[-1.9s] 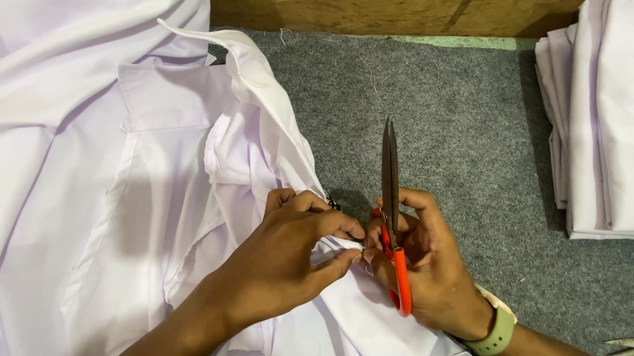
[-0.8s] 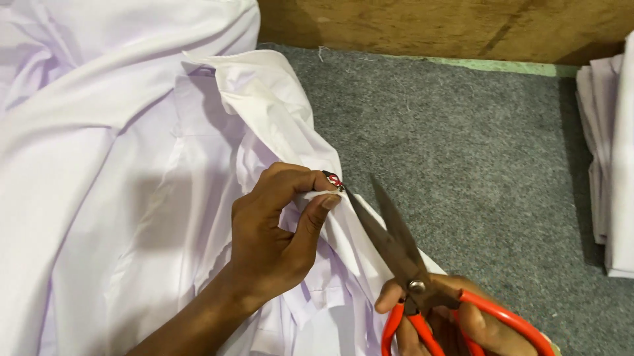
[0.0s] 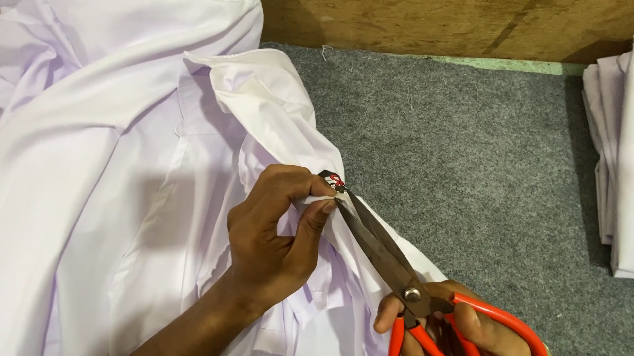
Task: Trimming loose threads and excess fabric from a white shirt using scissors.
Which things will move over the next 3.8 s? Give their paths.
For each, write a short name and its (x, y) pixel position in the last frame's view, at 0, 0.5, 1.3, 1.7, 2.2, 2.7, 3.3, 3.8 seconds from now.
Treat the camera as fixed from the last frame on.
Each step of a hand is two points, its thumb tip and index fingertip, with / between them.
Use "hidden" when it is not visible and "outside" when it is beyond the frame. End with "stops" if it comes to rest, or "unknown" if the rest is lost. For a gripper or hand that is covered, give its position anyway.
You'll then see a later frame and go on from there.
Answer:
orange-handled scissors: (411, 292) (412, 292) (407, 295) (406, 294) (440, 288) (448, 265) (434, 268) (428, 267)
left hand: (327, 198)/(328, 194) (330, 198)/(328, 194) (336, 206)/(336, 208) (336, 202)/(336, 205) (339, 202)/(338, 195) (349, 216)/(347, 201) (356, 228)/(356, 215) (355, 233)/(355, 217)
right hand: (465, 304)/(379, 327) (466, 303)/(381, 325) (463, 305)/(377, 333) (459, 303)/(378, 330) (494, 322)/(399, 316) (439, 306)/(449, 239) (429, 299)/(436, 242) (428, 290)/(430, 238)

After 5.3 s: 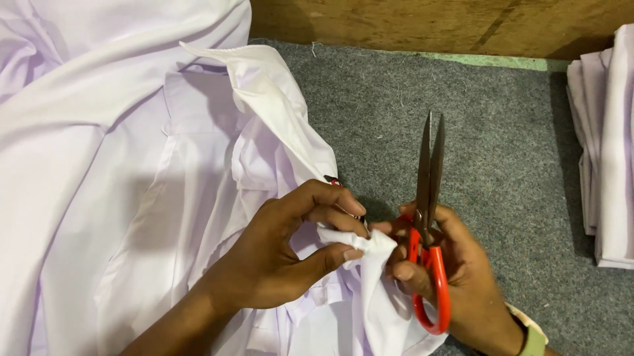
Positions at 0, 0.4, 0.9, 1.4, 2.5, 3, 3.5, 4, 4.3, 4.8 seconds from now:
orange-handled scissors: (424, 225) (423, 259) (359, 335) (370, 331) (399, 279) (396, 287) (410, 283) (425, 290) stops
white shirt with embroidered badge: (243, 183) (242, 147) (256, 157) (251, 178) (246, 175) (241, 153) (244, 178) (240, 180) stops
left hand: (359, 254)/(357, 212) (292, 232)/(325, 199) (296, 184)/(258, 141) (271, 219)/(280, 192) (324, 232)/(328, 212) (310, 211)/(283, 195) (328, 241)/(306, 214) (319, 236)/(313, 213) (317, 232)/(314, 214) (312, 233)/(307, 214)
right hand: (397, 270)/(402, 212) (392, 307)/(390, 256) outside/(349, 321) outside/(346, 342) (377, 317)/(389, 251) (379, 332)/(381, 255) (388, 320)/(384, 251) (407, 331)/(408, 259) (420, 337)/(402, 267) (425, 335)/(400, 266)

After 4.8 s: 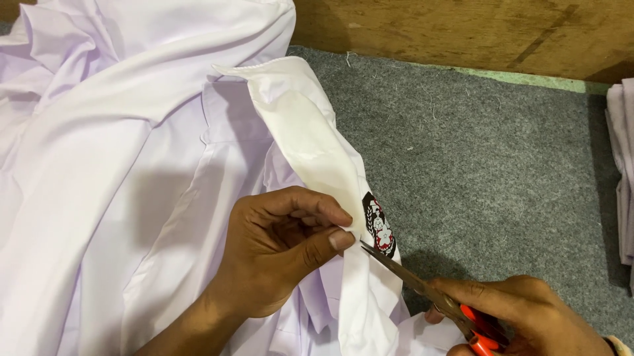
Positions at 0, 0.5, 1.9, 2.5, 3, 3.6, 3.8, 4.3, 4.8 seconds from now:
orange-handled scissors: (452, 311) (451, 310) (448, 301) (448, 300) (446, 312) (439, 323) stops
left hand: (348, 239)/(345, 221) (346, 240)/(342, 221) (351, 249)/(335, 230) (349, 251)/(342, 238) (352, 279)/(346, 260) (346, 295)/(342, 273) (345, 294)/(341, 274) (344, 292)/(337, 272) (345, 295)/(336, 275)
right hand: (452, 353)/(428, 281) (460, 351)/(439, 281) (443, 345)/(448, 272) (447, 348)/(446, 275) (465, 354)/(417, 300) (449, 349)/(395, 327) (449, 352)/(395, 327) (454, 351)/(405, 345) (453, 354)/(401, 338)

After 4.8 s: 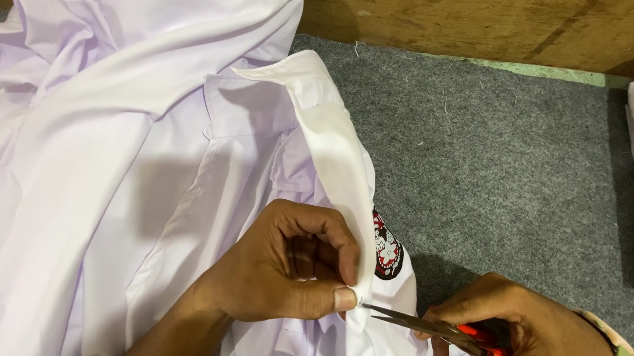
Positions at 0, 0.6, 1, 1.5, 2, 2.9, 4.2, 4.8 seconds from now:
left hand: (358, 302)/(349, 280) (358, 300)/(346, 278) (359, 298)/(349, 275) (362, 302)/(358, 280) (361, 308)/(356, 285) (362, 299)/(347, 262) (360, 288)/(343, 261) (357, 283)/(342, 257)
right hand: outside/(414, 344) outside/(413, 337) outside/(416, 343) outside/(427, 343) outside (500, 349)/outside (454, 353)/outside (497, 346)/outside

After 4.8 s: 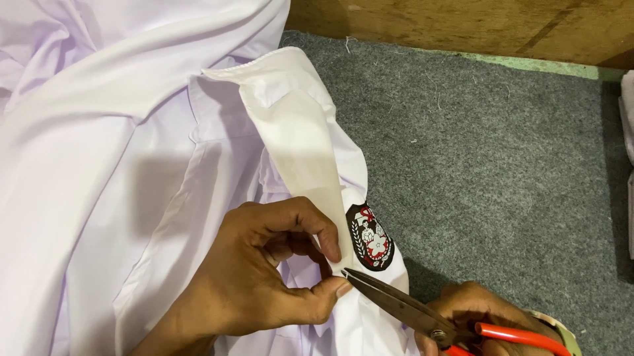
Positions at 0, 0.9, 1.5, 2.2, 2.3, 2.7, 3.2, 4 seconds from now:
left hand: (348, 288)/(332, 262) (347, 294)/(328, 271) (347, 296)/(328, 272) (342, 314)/(342, 280) (340, 316)/(345, 283) (343, 321)/(351, 284) (346, 306)/(349, 273) (346, 295)/(354, 257)
right hand: (492, 348)/outside (480, 346)/outside outside outside outside outside (473, 345)/outside (503, 337)/outside

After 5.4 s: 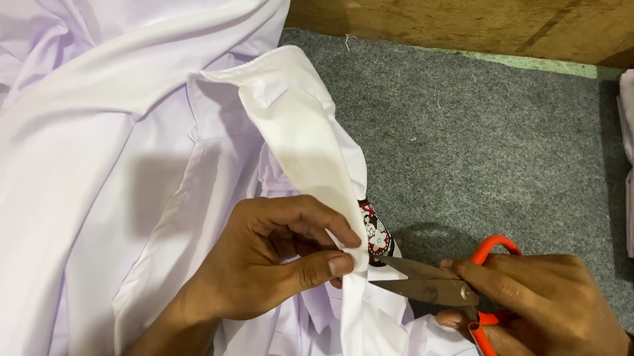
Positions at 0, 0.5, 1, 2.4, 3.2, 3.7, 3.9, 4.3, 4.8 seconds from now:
orange-handled scissors: (463, 293) (457, 289) (455, 296) (454, 291) (451, 289) (450, 291) stops
left hand: (352, 267)/(355, 242) (352, 296)/(350, 251) (351, 285)/(351, 251) (350, 281)/(350, 251) (351, 277)/(350, 249) (350, 274)/(350, 249) (351, 272)/(350, 248) (351, 274)/(349, 249) (352, 280)/(349, 252)
right hand: (446, 323)/(450, 266) (455, 317)/(449, 263) (465, 322)/(445, 266) (455, 308)/(448, 263) (457, 305)/(449, 263) (454, 307)/(447, 263) (456, 302)/(448, 263) (461, 304)/(449, 264) (449, 308)/(448, 266)

